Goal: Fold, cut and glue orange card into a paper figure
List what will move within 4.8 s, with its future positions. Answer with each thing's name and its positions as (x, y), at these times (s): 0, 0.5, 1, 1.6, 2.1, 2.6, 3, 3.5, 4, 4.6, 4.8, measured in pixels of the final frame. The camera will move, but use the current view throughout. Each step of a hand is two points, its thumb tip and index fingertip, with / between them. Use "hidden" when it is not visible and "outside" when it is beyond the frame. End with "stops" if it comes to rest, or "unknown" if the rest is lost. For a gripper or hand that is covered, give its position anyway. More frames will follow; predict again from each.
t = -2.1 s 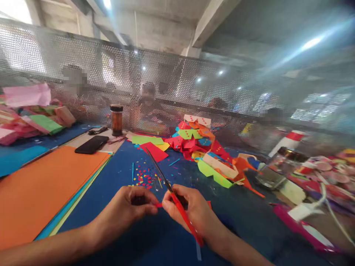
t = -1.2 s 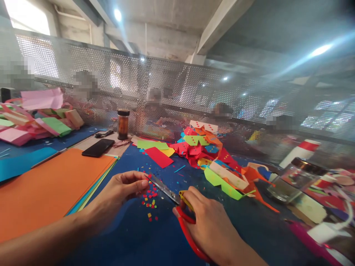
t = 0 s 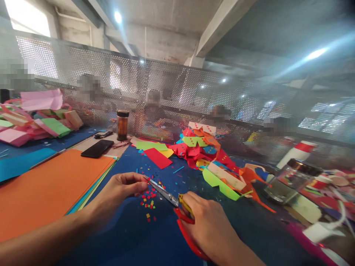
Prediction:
small red paper snippet: (149, 180) (148, 181) (147, 180) (148, 181) (148, 180) (148, 180) (155, 202) (162, 220) (157, 202) (146, 180) (147, 179)
left hand: (151, 184)/(148, 186) (150, 183)/(146, 187) (149, 183)/(145, 185) (151, 184)/(147, 186) (151, 185)/(147, 187) (150, 184)/(146, 187) (161, 208)/(152, 202) (165, 226)/(160, 219) (161, 208)/(155, 207) (149, 182)/(146, 183) (149, 184)/(146, 183)
right hand: (181, 210)/(185, 215) (177, 206)/(183, 208) (178, 211)/(182, 208) (178, 211)/(181, 213) (179, 210)/(183, 213) (181, 209)/(186, 214) (166, 214)/(175, 219) (165, 221)/(169, 224) (176, 208)/(180, 211) stops

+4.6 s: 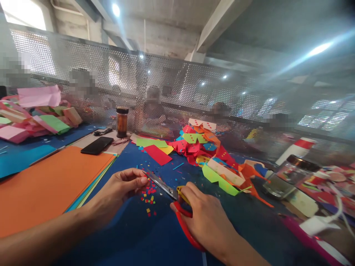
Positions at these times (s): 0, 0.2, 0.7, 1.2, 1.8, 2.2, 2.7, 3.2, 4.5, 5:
left hand: (149, 178)/(146, 179) (149, 180)/(146, 179) (150, 181)/(147, 182) (150, 180)/(145, 183) (150, 179)/(146, 181) (148, 178)/(146, 180) (150, 179)/(146, 182) (149, 179)/(145, 183) (148, 178)/(144, 175) (146, 177)/(142, 172)
right hand: (175, 202)/(180, 201) (175, 205)/(181, 204) (177, 205)/(182, 208) (179, 204)/(183, 207) (178, 202)/(183, 202) (176, 205)/(181, 204) (177, 206)/(183, 209) (179, 202)/(185, 208) (174, 203)/(180, 202) (172, 207)/(181, 210)

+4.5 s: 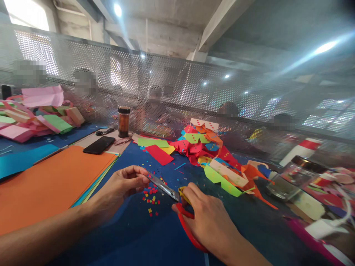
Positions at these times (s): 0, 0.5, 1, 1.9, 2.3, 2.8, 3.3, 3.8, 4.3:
red and yellow handled scissors: (179, 197) (179, 200) (178, 204) (178, 203) (179, 201) (184, 194) (183, 193) (183, 194) (184, 188)
right hand: (176, 203)/(182, 202) (175, 207)/(183, 210) (174, 209)/(183, 216) (177, 207)/(184, 214) (178, 205)/(186, 214) (181, 196)/(190, 205) (180, 197)/(190, 206) (181, 198)/(190, 206) (182, 194)/(192, 196)

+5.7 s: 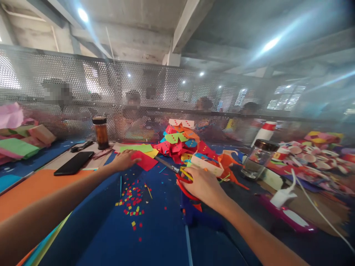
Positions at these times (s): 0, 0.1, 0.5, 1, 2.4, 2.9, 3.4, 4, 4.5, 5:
red card rectangle: (144, 160) (144, 160) (146, 159) (139, 149) (134, 152) stops

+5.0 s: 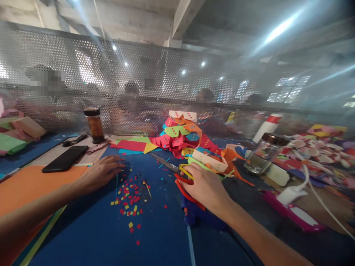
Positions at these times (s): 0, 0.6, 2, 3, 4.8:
red and yellow handled scissors: (177, 171) (177, 171) (178, 170) (178, 170) (155, 166)
left hand: (122, 168)/(127, 167) (122, 168)/(123, 170) (152, 176)/(158, 175) (148, 184)/(151, 187) unknown
right hand: (180, 178)/(183, 175) (180, 179)/(182, 175) (179, 179)/(183, 174) (178, 180)/(182, 175) (181, 168)/(178, 167)

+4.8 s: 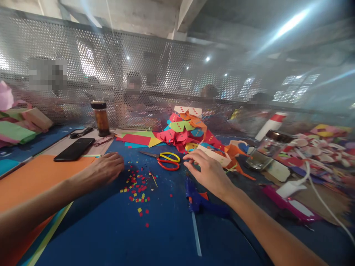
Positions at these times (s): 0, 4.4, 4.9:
large orange card sheet: (36, 182) hidden (117, 223)
right hand: (187, 162)/(184, 161) (220, 192)/(215, 180) (174, 163)/(162, 157)

